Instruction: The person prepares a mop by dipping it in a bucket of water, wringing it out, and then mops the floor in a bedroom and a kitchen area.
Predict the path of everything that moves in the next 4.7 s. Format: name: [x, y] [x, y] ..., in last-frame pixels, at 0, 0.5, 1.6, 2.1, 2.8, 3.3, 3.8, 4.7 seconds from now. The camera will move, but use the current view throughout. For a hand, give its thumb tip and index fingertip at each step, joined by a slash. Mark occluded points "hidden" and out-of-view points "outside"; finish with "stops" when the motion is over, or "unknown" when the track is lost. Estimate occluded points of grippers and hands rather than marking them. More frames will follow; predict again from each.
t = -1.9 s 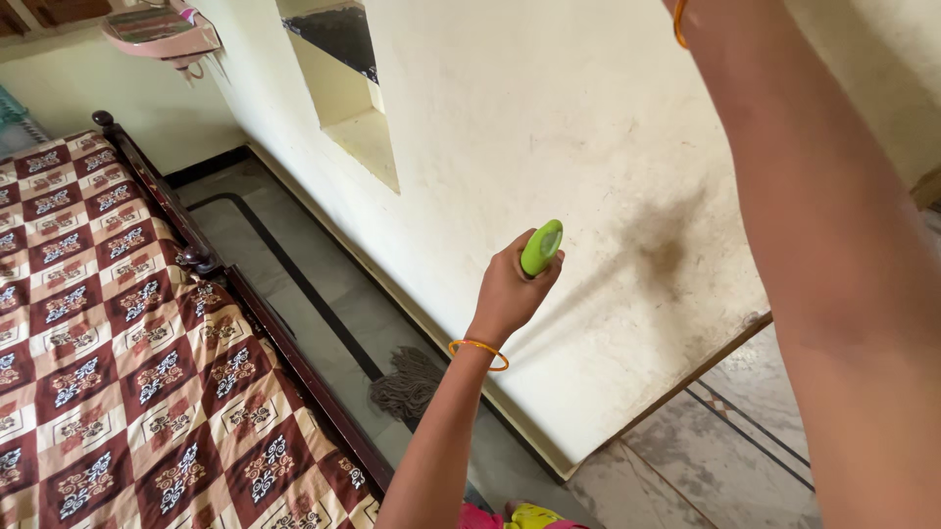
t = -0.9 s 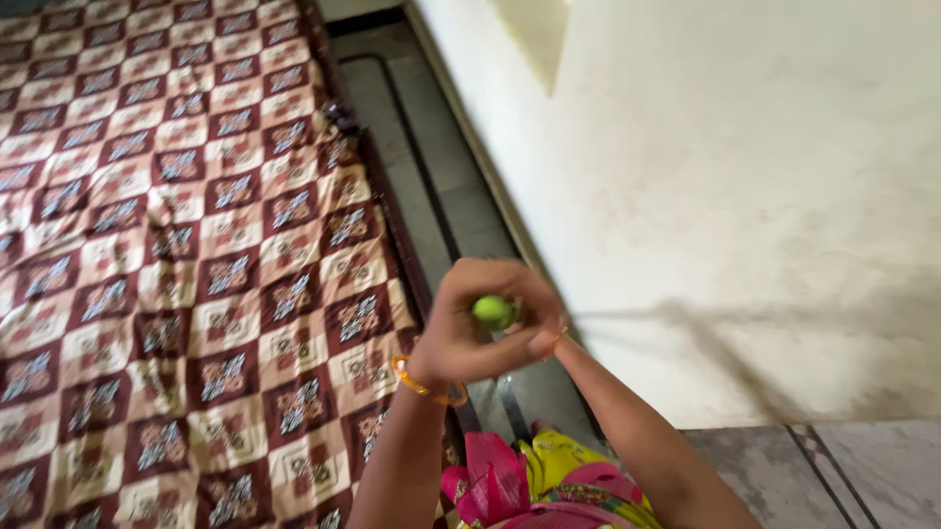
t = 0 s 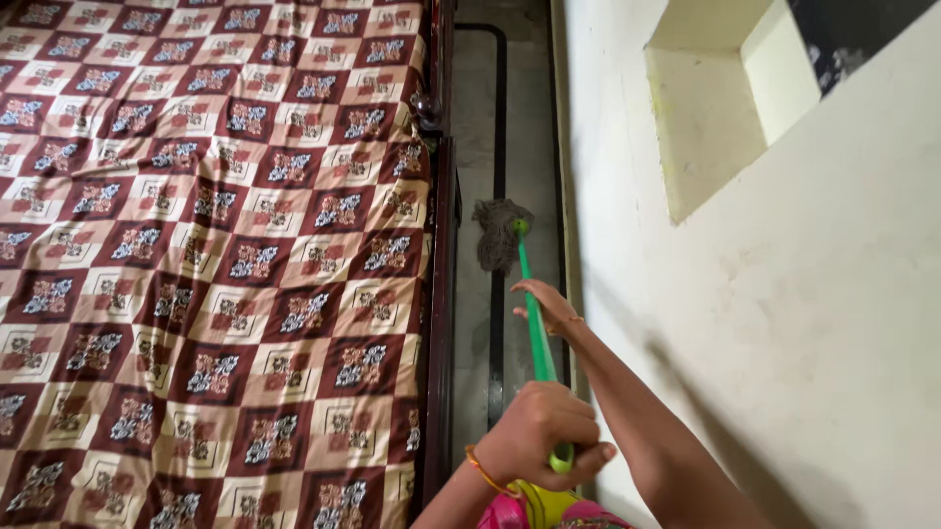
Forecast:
green-handled string mop: [537, 335] [533, 221] outside outside outside outside outside outside
left hand: [603, 450]/[568, 455] [595, 244]/[558, 255] outside outside outside outside outside outside
right hand: [516, 308]/[517, 292] [509, 220]/[507, 220] [499, 35]/[505, 42] [502, 2]/outside outside outside outside outside/[510, 0]

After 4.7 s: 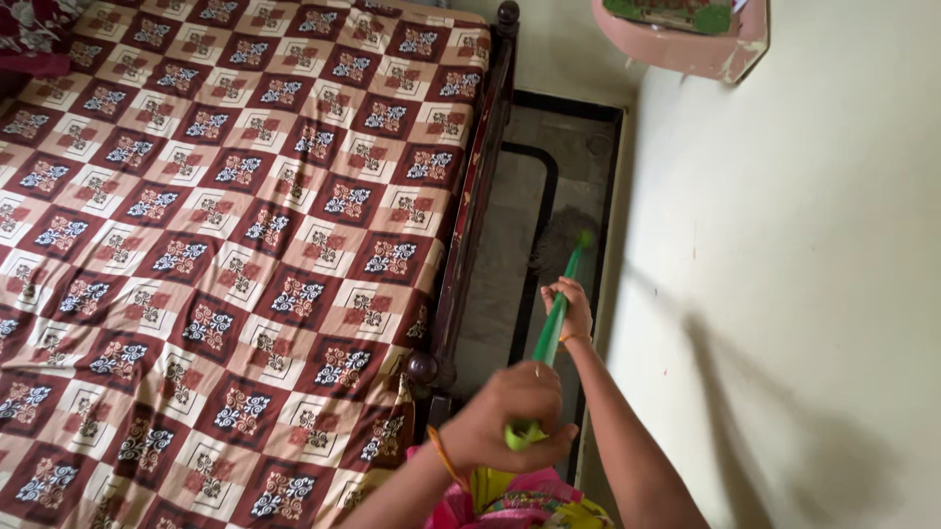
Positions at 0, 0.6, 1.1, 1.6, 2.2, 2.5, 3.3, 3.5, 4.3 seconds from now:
green-handled string mop: [554, 319] [483, 335] [498, 345] [546, 206] [550, 220] [522, 299] [430, 416] [504, 362] [470, 457]
left hand: [564, 431]/[533, 431] [504, 424]/[479, 432] [514, 508]/[501, 490] [574, 261]/[577, 251] [543, 260]/[543, 253] [495, 372]/[494, 365] [473, 440]/[439, 446] [524, 458]/[491, 457] outside
right hand: [541, 287]/[550, 286] [476, 318]/[487, 321] [488, 326]/[498, 333] [533, 209]/[539, 210] [540, 221]/[550, 225] [518, 286]/[524, 285] [473, 362]/[483, 355] [496, 334]/[507, 339] [506, 378]/[519, 386]

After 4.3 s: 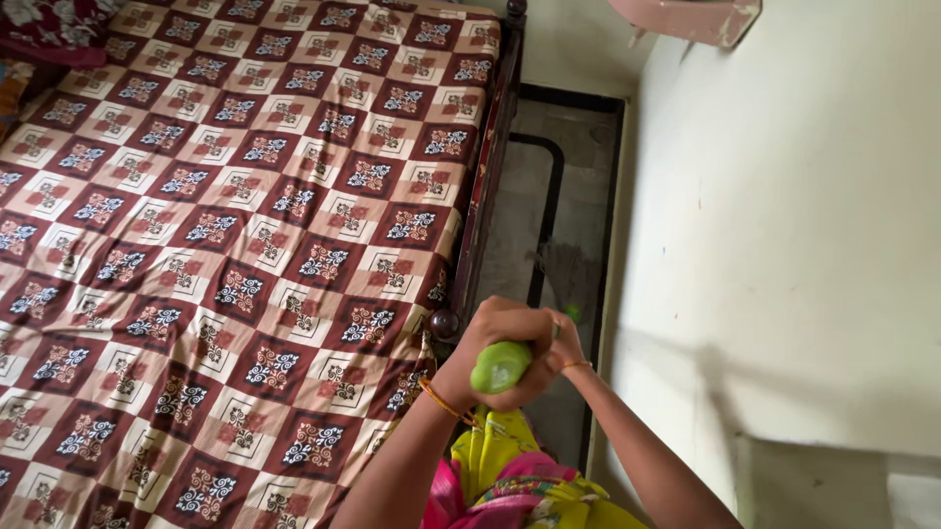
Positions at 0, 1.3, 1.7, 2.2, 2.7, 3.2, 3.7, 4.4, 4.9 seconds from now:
green-handled string mop: [503, 364] [570, 303] [460, 419] [492, 429] [479, 460] outside outside outside outside
left hand: [550, 364]/[523, 360] [603, 360]/[589, 359] [509, 455]/[478, 456] outside outside outside outside outside outside
right hand: [527, 321]/[539, 329] [546, 289]/[560, 289] [523, 375]/[531, 376] [503, 365]/[499, 363] [486, 406]/[496, 401] [531, 527]/[537, 512] [504, 510]/[522, 511] outside outside

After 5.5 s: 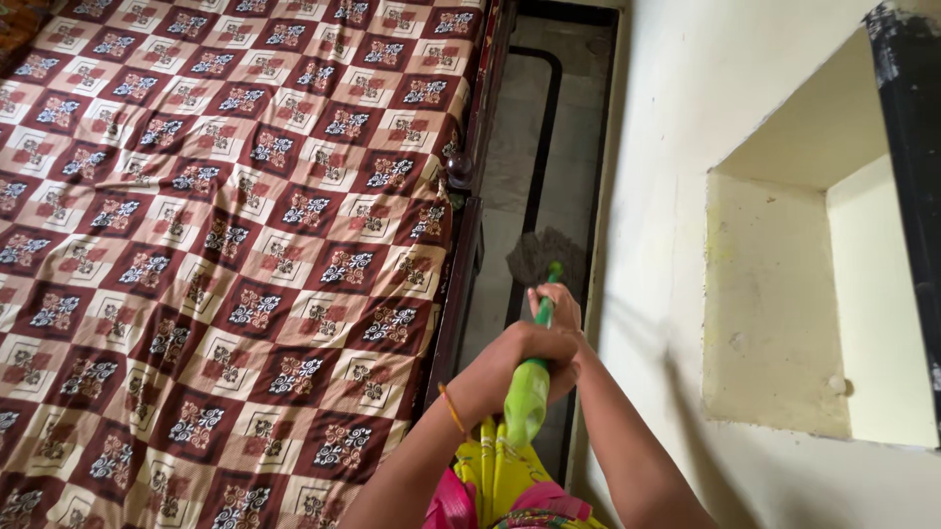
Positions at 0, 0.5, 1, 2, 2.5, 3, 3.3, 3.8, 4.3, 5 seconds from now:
green-handled string mop: [543, 316] [540, 329] [469, 417] [473, 406] [451, 407] [418, 522] [523, 502] [491, 503] outside outside
left hand: [571, 377]/[552, 378] [569, 403]/[551, 404] [493, 455]/[476, 444] [485, 460]/[454, 452] [461, 447]/[437, 461] outside outside outside outside outside
right hand: [528, 292]/[543, 290] [524, 311]/[541, 320] [495, 329]/[507, 329] [486, 339]/[494, 345] [467, 349]/[475, 345] [478, 418]/[487, 416] [511, 416]/[522, 423] [495, 476]/[508, 485] [464, 445]/[475, 444] [426, 487]/[432, 475]

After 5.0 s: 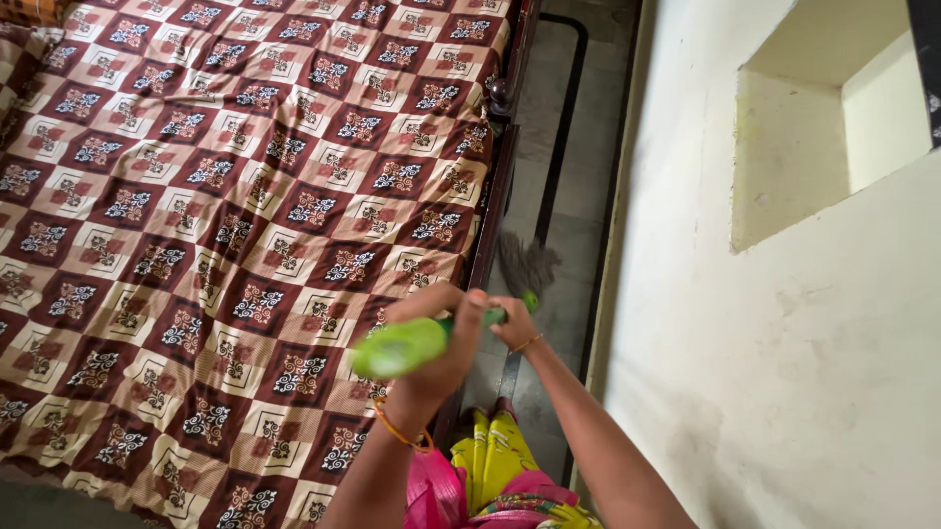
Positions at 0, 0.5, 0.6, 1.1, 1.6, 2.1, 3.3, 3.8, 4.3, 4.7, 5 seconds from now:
green-handled string mop: [490, 316] [535, 310] [555, 308] [523, 331] [496, 382] [494, 451] outside outside outside outside outside
left hand: [480, 291]/[470, 316] [552, 335]/[537, 331] [581, 347]/[561, 347] [552, 330]/[548, 337] [485, 471]/[460, 471] outside outside outside outside outside outside
right hand: [486, 319]/[491, 312] [523, 293]/[531, 299] [539, 282]/[547, 288] [540, 296]/[548, 300] [497, 336]/[506, 340] [484, 412]/[495, 404] [479, 487]/[479, 462] [461, 451]/[454, 455] [445, 527]/[452, 523] [485, 479]/[491, 484] [511, 477]/[519, 480]

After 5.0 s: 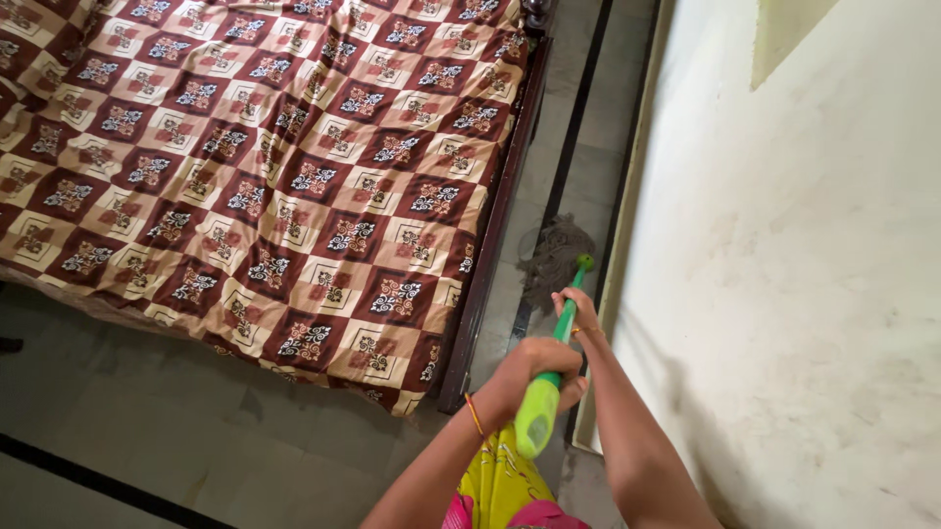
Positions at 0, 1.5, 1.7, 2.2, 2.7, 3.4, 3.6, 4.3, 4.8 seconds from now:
green-handled string mop: [563, 326] [527, 329] [506, 319] [499, 325] [470, 353] [493, 343] [476, 335] [542, 351] [490, 354]
left hand: [578, 381]/[557, 379] [597, 368]/[582, 352] [566, 346]/[547, 350] [557, 348]/[521, 364] [548, 370]/[514, 381] [540, 374]/[508, 376] [519, 396]/[480, 393] [555, 413]/[534, 415] [536, 374]/[510, 381]
right hand: [549, 290]/[556, 295] [537, 351]/[546, 326] [524, 349]/[529, 323] [491, 334]/[489, 315] [508, 348]/[509, 336] [527, 343]/[532, 338] [510, 368]/[512, 373] [544, 315]/[537, 302] [510, 341]/[513, 332]

